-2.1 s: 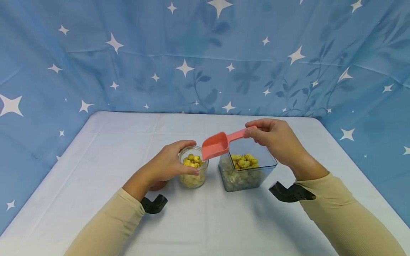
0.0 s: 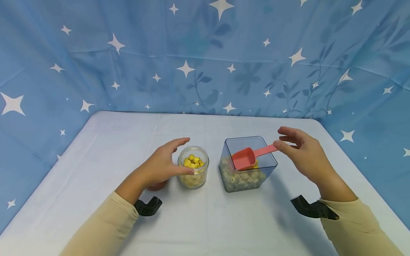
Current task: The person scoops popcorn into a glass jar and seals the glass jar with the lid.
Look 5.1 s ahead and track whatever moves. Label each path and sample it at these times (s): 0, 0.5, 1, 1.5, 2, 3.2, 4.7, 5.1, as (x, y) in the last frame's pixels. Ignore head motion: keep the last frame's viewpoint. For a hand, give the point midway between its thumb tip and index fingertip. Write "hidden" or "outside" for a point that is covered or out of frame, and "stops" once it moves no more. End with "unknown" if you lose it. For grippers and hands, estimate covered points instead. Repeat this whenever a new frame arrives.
glass jar: (193, 168) (193, 168) (193, 168) (193, 168) (192, 168) (184, 173) (180, 177) (180, 177)
round brown jar lid: (157, 185) (157, 185) (157, 185) (154, 179) (160, 169) (187, 158) (177, 165) (175, 163)
left hand: (194, 155) (167, 157) (158, 169) (157, 174) (160, 163) (190, 149) (180, 159) (182, 161)
right hand: (278, 136) (260, 136) (213, 154) (200, 160) (198, 161) (185, 161) (185, 155) (182, 154)

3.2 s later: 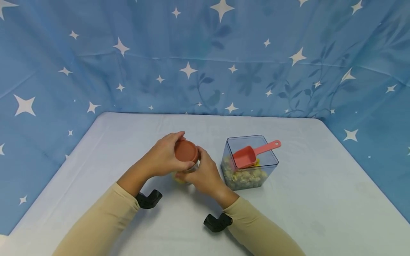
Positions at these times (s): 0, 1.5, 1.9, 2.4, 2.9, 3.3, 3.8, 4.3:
round brown jar lid: (186, 152) (178, 157) (176, 156) (177, 156) (175, 156) (174, 157) (175, 154) hidden
left hand: (192, 148) (182, 158) (184, 160) stops
right hand: (187, 160) (187, 153) (185, 152) (185, 153) (186, 154) (181, 152) (181, 153) unknown

